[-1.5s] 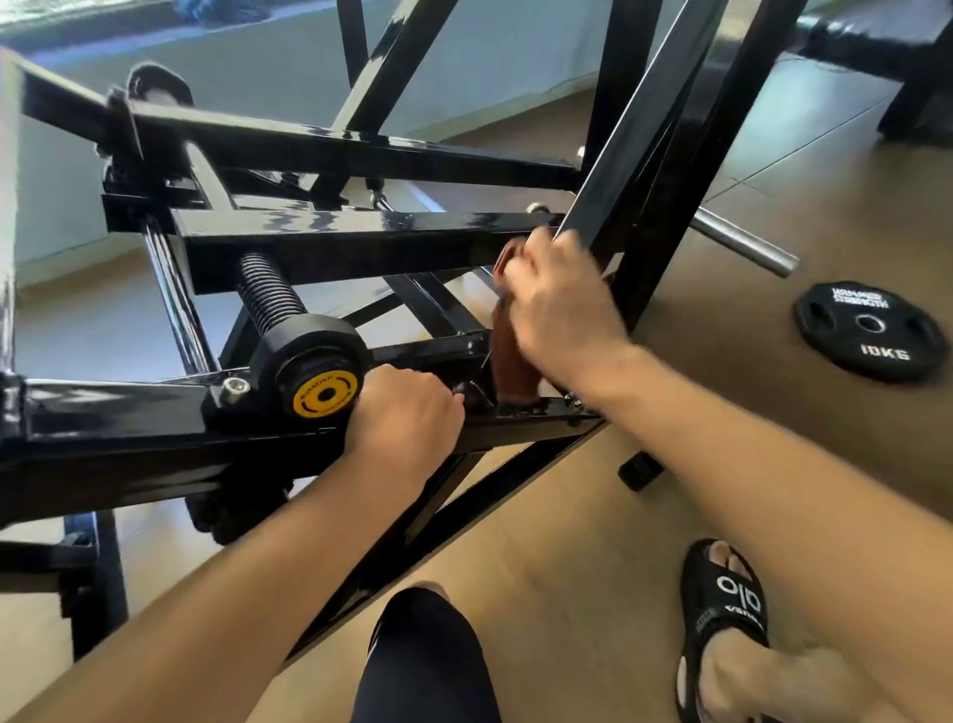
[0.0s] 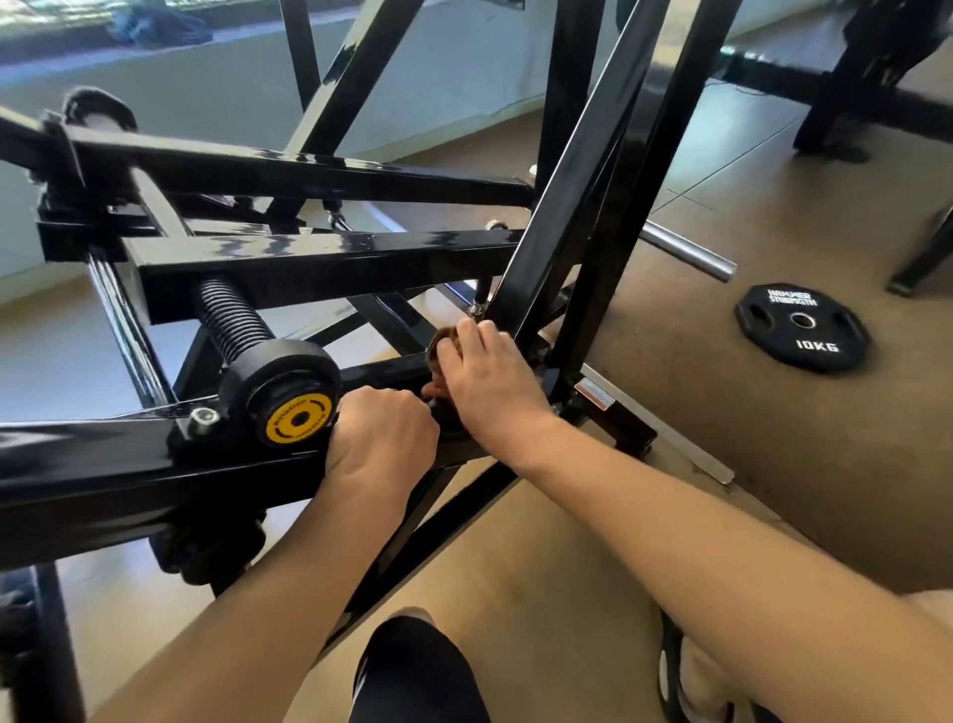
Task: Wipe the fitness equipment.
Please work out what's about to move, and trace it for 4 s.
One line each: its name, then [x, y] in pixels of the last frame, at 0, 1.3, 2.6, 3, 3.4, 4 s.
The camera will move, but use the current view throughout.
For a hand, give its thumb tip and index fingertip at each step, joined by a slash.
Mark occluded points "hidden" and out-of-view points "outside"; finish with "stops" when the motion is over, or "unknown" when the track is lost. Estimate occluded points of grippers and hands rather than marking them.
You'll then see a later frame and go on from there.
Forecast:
brown cleaning cloth: [441, 361] [284, 243] [235, 237] [267, 234] [418, 261] [443, 259]
left hand: [410, 423]/[399, 434] [332, 234]/[314, 250] [147, 234]/[186, 275] [185, 251]/[131, 264] [289, 208]/[229, 191] [370, 263]/[308, 239]
right hand: [436, 384]/[454, 348] [277, 236]/[261, 205] [213, 210]/[200, 198] [244, 189]/[237, 211] [408, 197]/[401, 196] [430, 199]/[434, 202]

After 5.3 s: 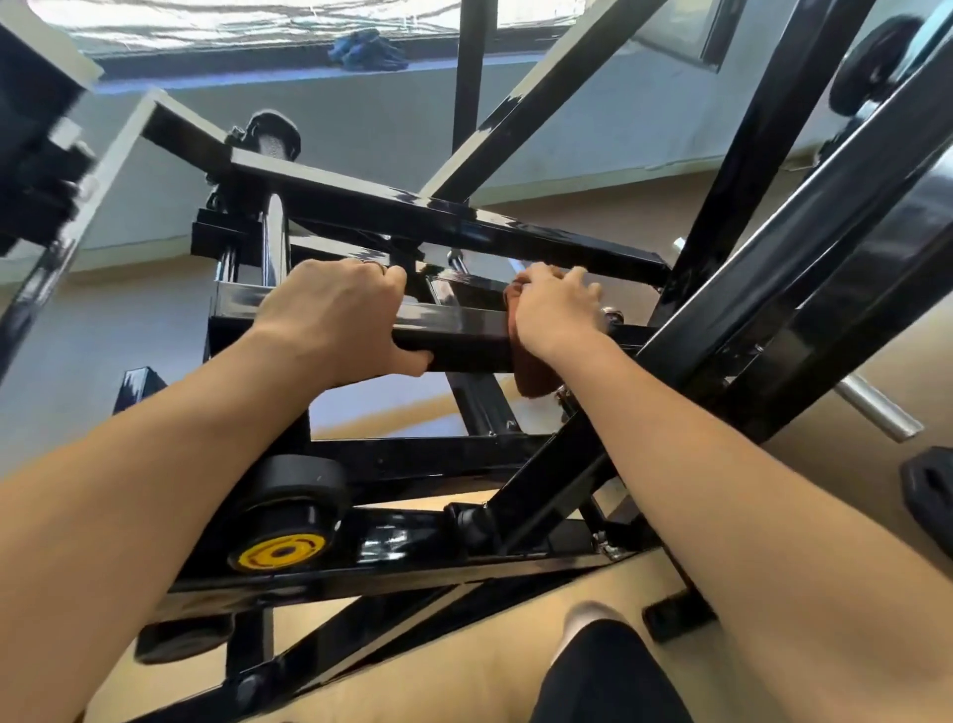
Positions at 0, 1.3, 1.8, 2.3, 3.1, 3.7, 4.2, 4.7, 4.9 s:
brown cleaning cloth: [527, 340] [803, 560] [695, 412] [691, 385] [687, 353] [669, 356] [684, 330] [684, 340] [659, 400]
left hand: [442, 354]/[387, 302] [748, 314]/[699, 283] [749, 377]/[779, 350] [740, 381]/[765, 385] [734, 375]/[784, 375] [730, 376]/[768, 385] [739, 383]/[750, 380] [740, 384]/[727, 379] [757, 431]/[697, 359]
right hand: [521, 295]/[527, 277] [857, 496]/[847, 462] [723, 374]/[722, 347] [636, 344]/[640, 315] [715, 314]/[708, 306] [702, 321]/[698, 309] [667, 338]/[673, 319] [675, 353]/[675, 331] [667, 401]/[668, 376]

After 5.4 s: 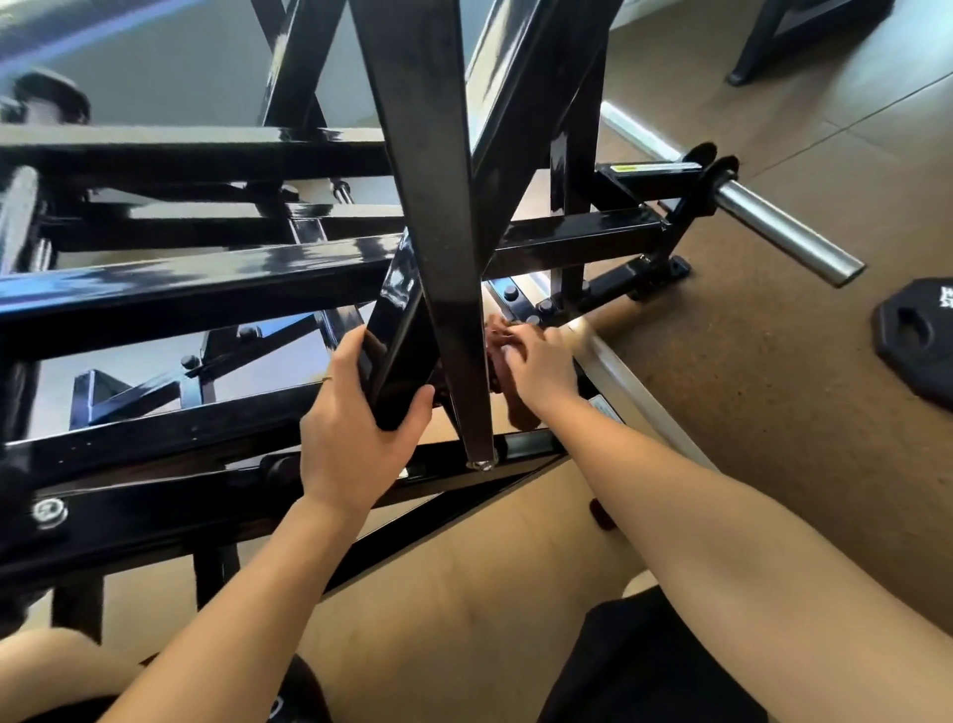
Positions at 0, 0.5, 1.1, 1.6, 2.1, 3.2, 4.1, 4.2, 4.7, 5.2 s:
brown cleaning cloth: [503, 370] [503, 370] [459, 356] [530, 356] [504, 416] [480, 168] [381, 292] [350, 185] [339, 161] [407, 347]
left hand: [427, 386]/[367, 330] [423, 385]/[363, 332] [426, 383]/[367, 330] [424, 383]/[362, 329] [424, 385]/[365, 333] [412, 399]/[370, 330] [407, 403]/[368, 334] [408, 400]/[371, 333] [412, 400]/[372, 331] [329, 473]/[285, 394]
right hand: [501, 347]/[503, 333] [499, 341]/[494, 330] [445, 372]/[443, 368] [543, 327]/[545, 319] [511, 387]/[513, 375] [371, 242]/[408, 160] [410, 384]/[337, 299] [372, 302]/[331, 163] [360, 202]/[343, 69] [410, 415]/[405, 363]

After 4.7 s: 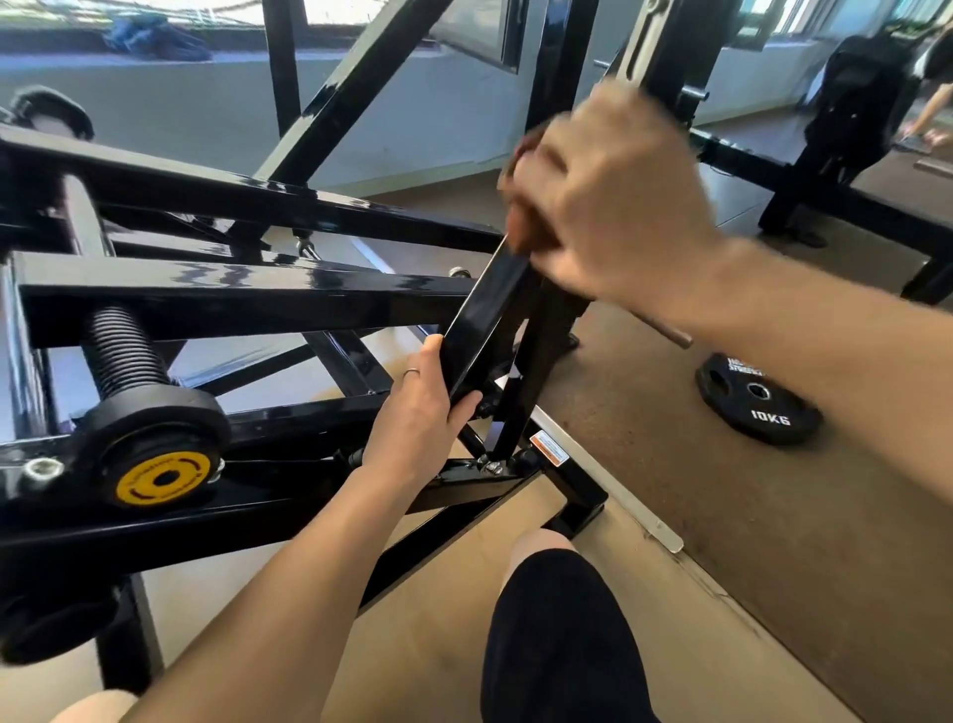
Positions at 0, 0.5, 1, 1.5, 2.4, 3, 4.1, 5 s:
brown cleaning cloth: [527, 201] [496, 340] [394, 420] [397, 431] [466, 353] [296, 486] [330, 434] [310, 427]
left hand: [477, 392]/[442, 338] [412, 453]/[358, 391] [343, 499]/[283, 456] [346, 501]/[282, 463] [344, 501]/[278, 465] [135, 482]/[30, 418] [185, 458]/[69, 406] [194, 459]/[84, 409]
right hand: [534, 225]/[551, 155] [492, 395]/[493, 353] [399, 474]/[379, 437] [397, 489]/[385, 449] [430, 386]/[456, 337] [279, 447]/[278, 416] [323, 380]/[343, 356] [358, 350]/[386, 329]

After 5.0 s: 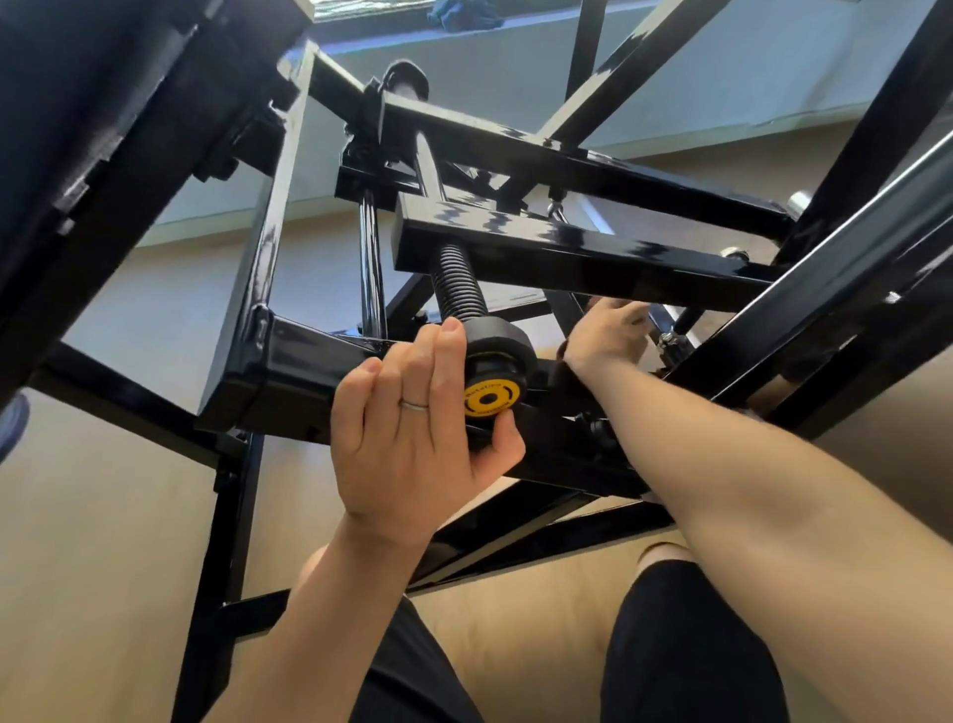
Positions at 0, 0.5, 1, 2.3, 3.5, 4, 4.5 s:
brown cleaning cloth: [544, 386] [536, 379] [549, 381] [513, 472] [426, 552] [426, 598] [502, 569]
left hand: [491, 389]/[435, 326] [487, 387]/[431, 326] [483, 381]/[427, 324] [444, 574]/[445, 530] [413, 604]/[400, 544] [427, 591]/[402, 542] [434, 584]/[399, 545]
right hand: [597, 322]/[629, 306] [555, 344]/[566, 343] [572, 347]/[584, 327] [519, 496]/[525, 461] [432, 570]/[436, 541] [432, 637]/[431, 608] [505, 572]/[498, 540]

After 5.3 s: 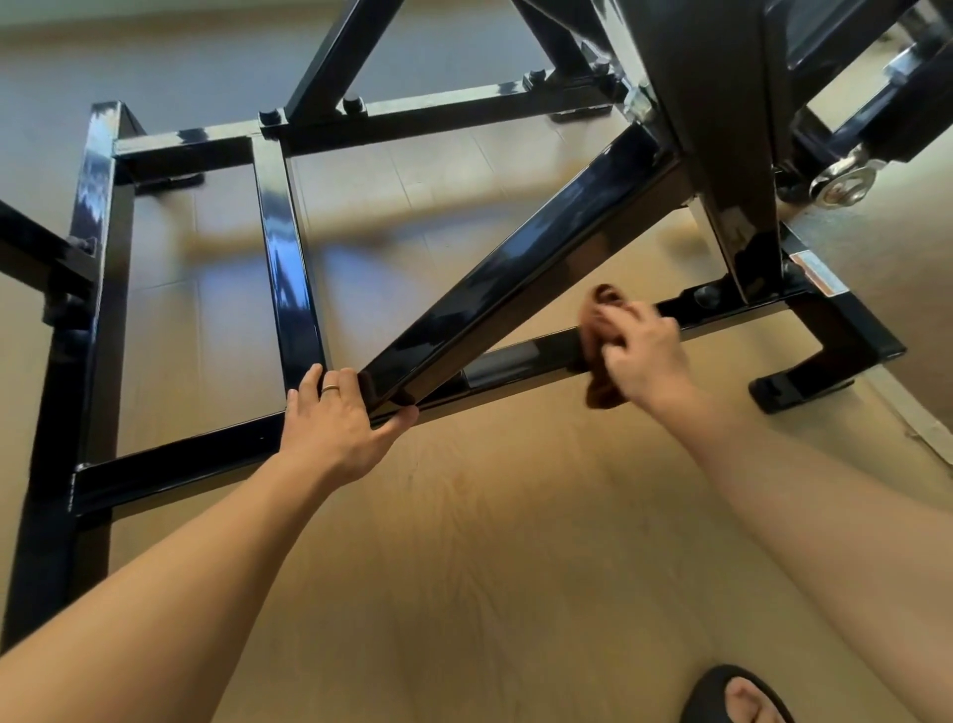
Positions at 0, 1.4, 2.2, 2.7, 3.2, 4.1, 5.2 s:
brown cleaning cloth: [600, 346] [264, 434] [106, 466] [67, 488] outside [75, 393] [249, 382]
left hand: [414, 405]/[355, 373] [193, 491]/[190, 432] [38, 483]/[75, 486] [26, 492]/[86, 495] outside/[29, 606] outside/[65, 559] [90, 431]/[35, 428]
right hand: [614, 341]/[607, 302] [249, 471]/[256, 415] [110, 501]/[109, 458] [53, 540]/[56, 494] outside [13, 381]/[15, 357] [235, 380]/[244, 356]

